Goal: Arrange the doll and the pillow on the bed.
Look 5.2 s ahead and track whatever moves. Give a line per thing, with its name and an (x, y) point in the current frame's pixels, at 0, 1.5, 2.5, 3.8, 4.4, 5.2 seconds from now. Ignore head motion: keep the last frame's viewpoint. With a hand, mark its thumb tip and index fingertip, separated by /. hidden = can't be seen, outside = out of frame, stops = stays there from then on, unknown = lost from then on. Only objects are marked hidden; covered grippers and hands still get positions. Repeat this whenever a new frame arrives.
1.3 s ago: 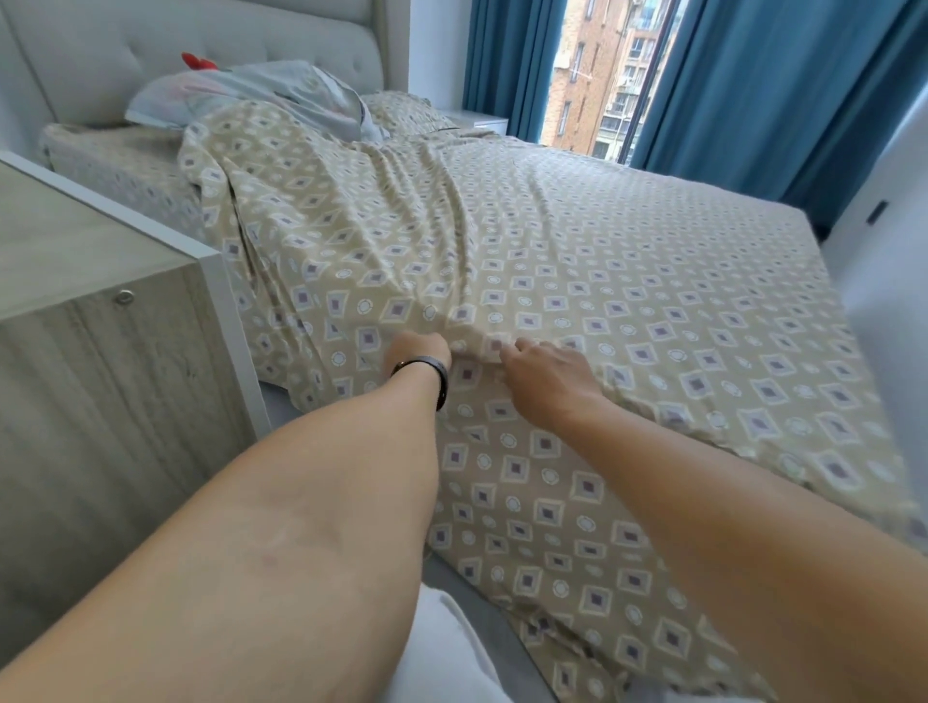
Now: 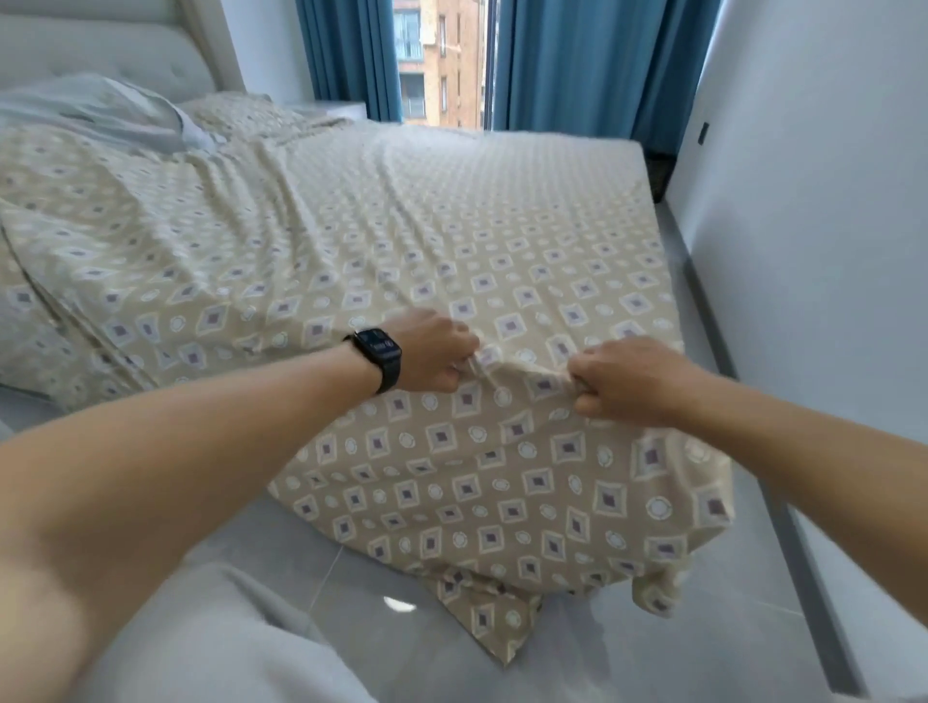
beige diamond-patterned top sheet: (435, 290) (449, 161) (381, 264) stops
left hand: (453, 364)/(447, 356) (578, 355)/(545, 347) outside outside outside outside
right hand: (577, 391)/(593, 388) (597, 437)/(551, 371) unknown

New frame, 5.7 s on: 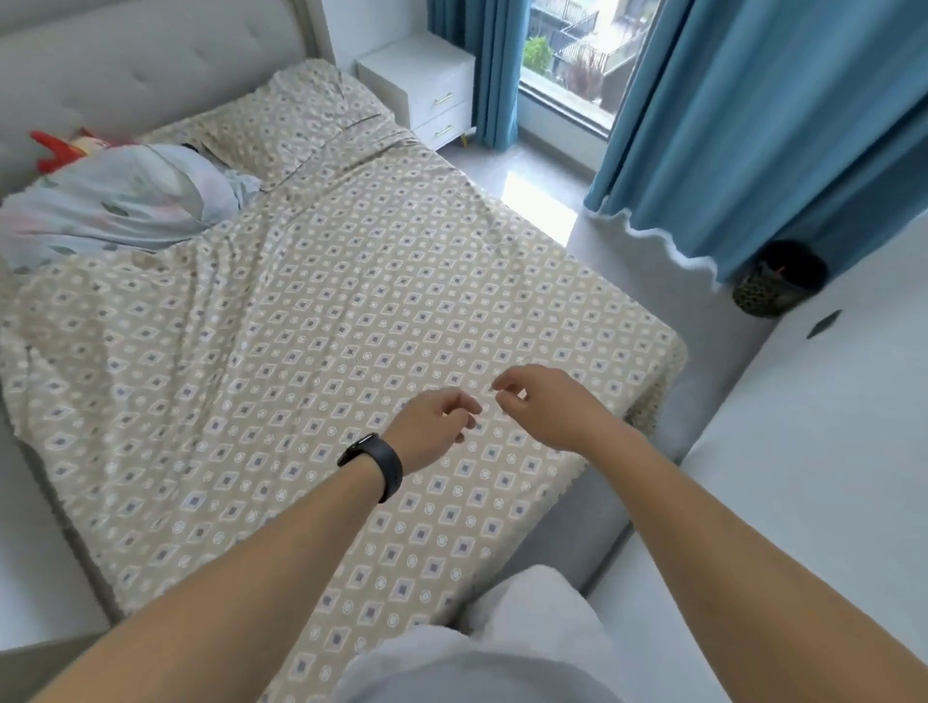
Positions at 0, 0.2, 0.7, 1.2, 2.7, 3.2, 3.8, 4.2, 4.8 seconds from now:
beige diamond-patterned top sheet: (341, 370) (341, 370) (341, 370) (341, 370) (341, 370) (341, 370) (341, 370) (464, 212) (459, 220)
left hand: (460, 415)/(478, 416) (523, 364)/(540, 366) (633, 249)/(644, 248) (662, 187)/(673, 185) (728, 102)/(723, 99) (653, 109)/(649, 103) (547, 136)/(544, 135) (521, 195)/(517, 201) (519, 213)/(519, 210)
right hand: (501, 391)/(492, 386) (564, 346)/(553, 343) (661, 225)/(644, 231) (695, 160)/(676, 171) (735, 58)/(726, 71) (646, 72)/(639, 83) (522, 110)/(524, 118) (499, 184)/(493, 193) (491, 192)/(490, 200)

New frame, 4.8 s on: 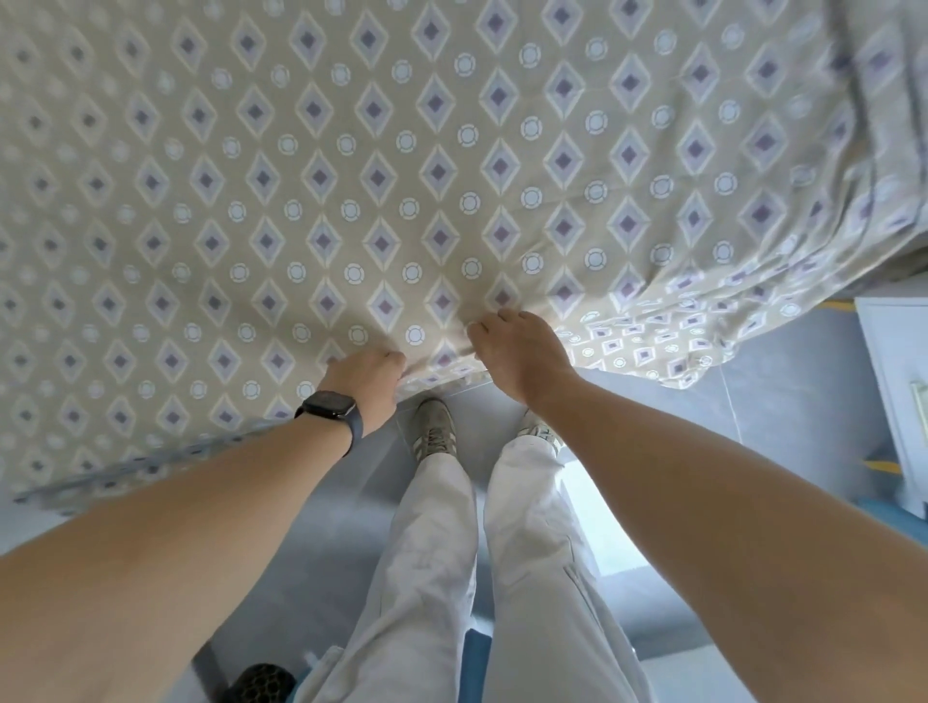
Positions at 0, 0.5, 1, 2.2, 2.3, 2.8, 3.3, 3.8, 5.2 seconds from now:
beige diamond-patterned top sheet: (420, 203) (450, 179) (633, 98) hidden hidden hidden hidden hidden hidden
left hand: (385, 377)/(388, 379) (464, 393)/(470, 383) (742, 311)/(734, 252) outside unknown
right hand: (503, 352)/(483, 338) (616, 304)/(615, 313) (836, 248)/(807, 252) outside unknown

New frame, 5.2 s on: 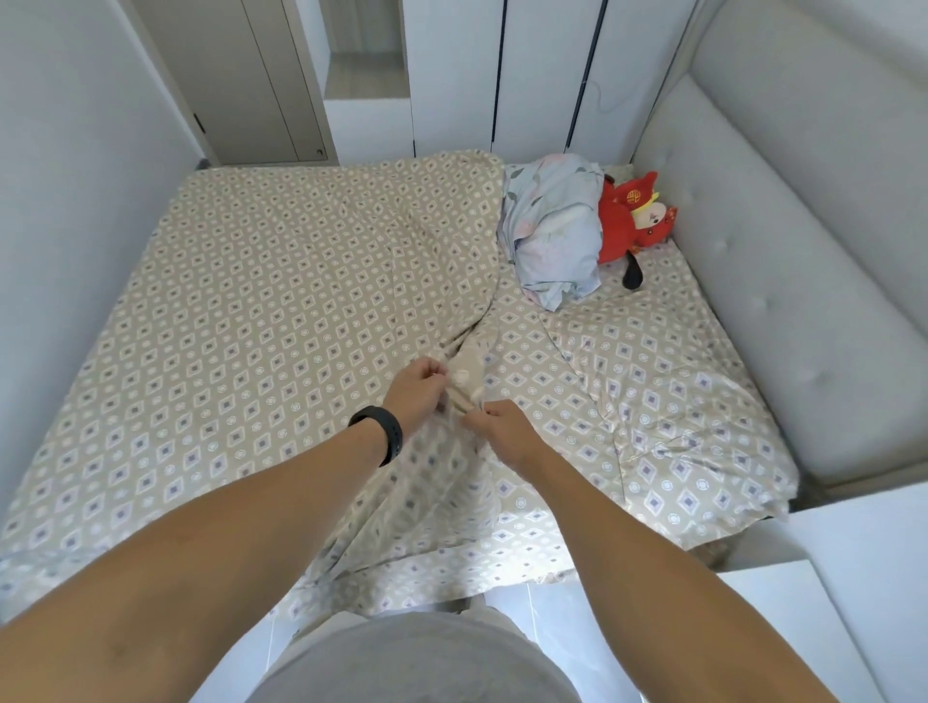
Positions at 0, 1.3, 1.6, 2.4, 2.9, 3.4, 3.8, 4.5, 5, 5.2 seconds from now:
beige diamond-patterned top sheet: (297, 341) (231, 376) (182, 403) (26, 400) outside outside outside (310, 327) stops
left hand: (439, 383)/(450, 383) (404, 425)/(396, 438) (319, 493)/(311, 503) (17, 571)/(31, 576) outside outside outside outside outside outside
right hand: (463, 424)/(484, 431) (420, 528)/(435, 539) (343, 556)/(348, 560) (142, 452)/(138, 421) (6, 367)/(5, 364) outside outside outside outside outside

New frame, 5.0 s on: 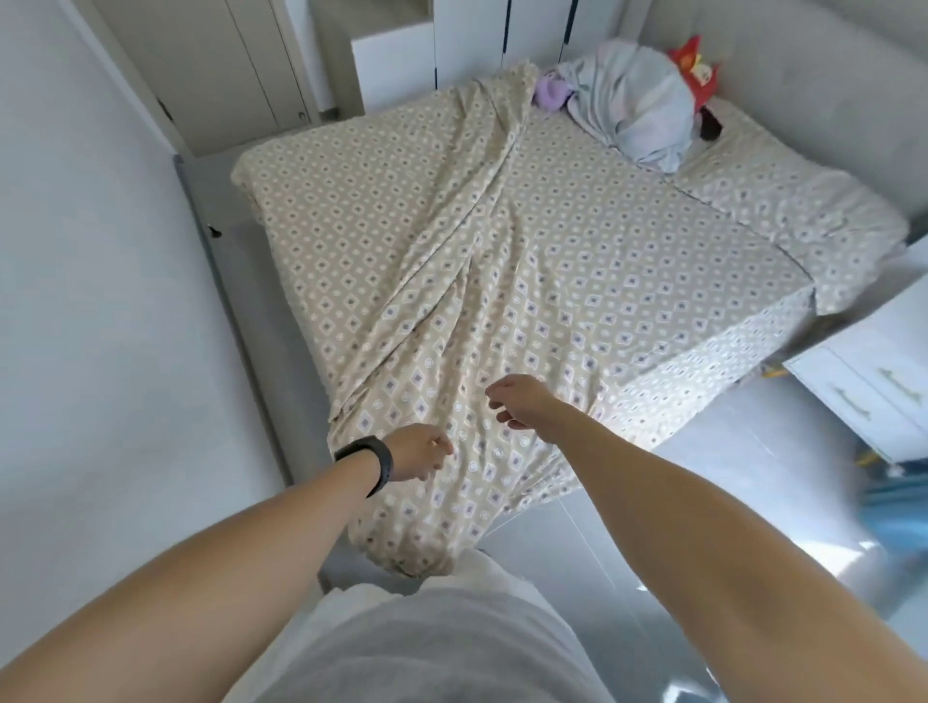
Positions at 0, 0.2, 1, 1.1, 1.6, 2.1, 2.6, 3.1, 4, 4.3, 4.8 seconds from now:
left hand: (440, 448)/(447, 458) (424, 408)/(433, 418) (379, 253)/(380, 268) (377, 256)/(380, 270) (368, 241)/(371, 254) (348, 136)/(350, 144) (289, 110)/(289, 117) (259, 24)/(261, 30) outside outside outside
right hand: (494, 395)/(489, 398) (484, 370)/(481, 375) (418, 258)/(419, 256) (413, 251)/(413, 246) (402, 226)/(400, 219) (374, 117)/(374, 112) (331, 93)/(327, 87) outside outside outside outside

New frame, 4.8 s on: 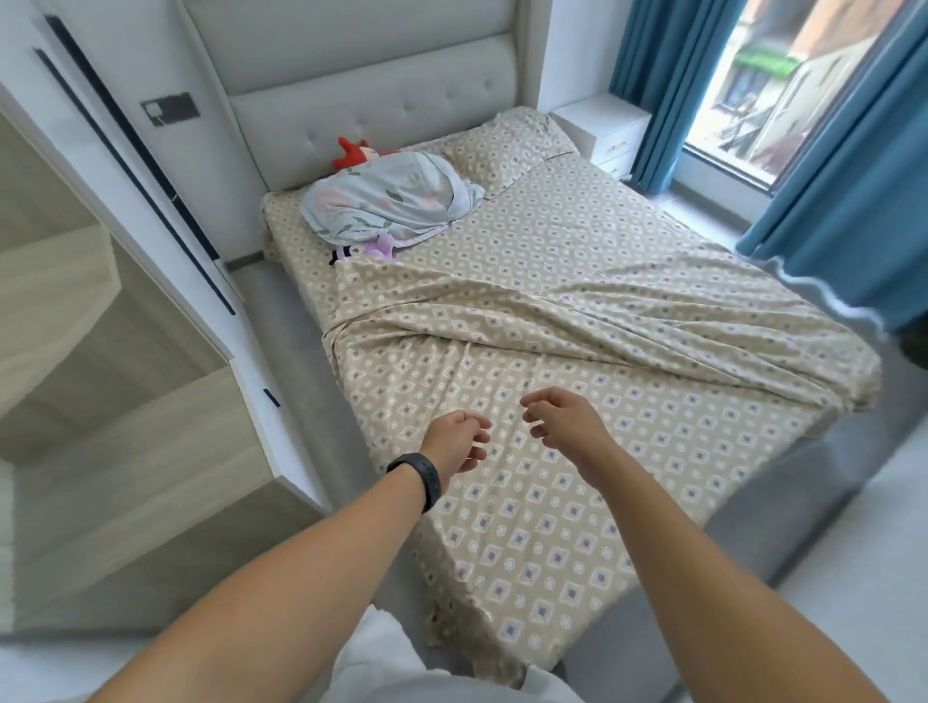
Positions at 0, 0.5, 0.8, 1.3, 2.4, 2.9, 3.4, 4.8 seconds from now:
beige diamond-patterned top sheet: (580, 384) (580, 384) (580, 384) (580, 384) (448, 313) (456, 306) (468, 308) (479, 266)
left hand: (472, 430)/(490, 429) (369, 388)/(385, 391) (351, 379)/(367, 382) (365, 345)/(375, 353) (345, 313)/(356, 317) (348, 296)/(345, 304) (358, 297)/(362, 300) (375, 307)/(371, 311)
right hand: (538, 409)/(523, 406) (399, 380)/(388, 376) (390, 361)/(379, 357) (404, 324)/(394, 322) (360, 278)/(362, 284) (382, 273)/(380, 279) (390, 265)/(387, 275) (395, 301)/(393, 295)

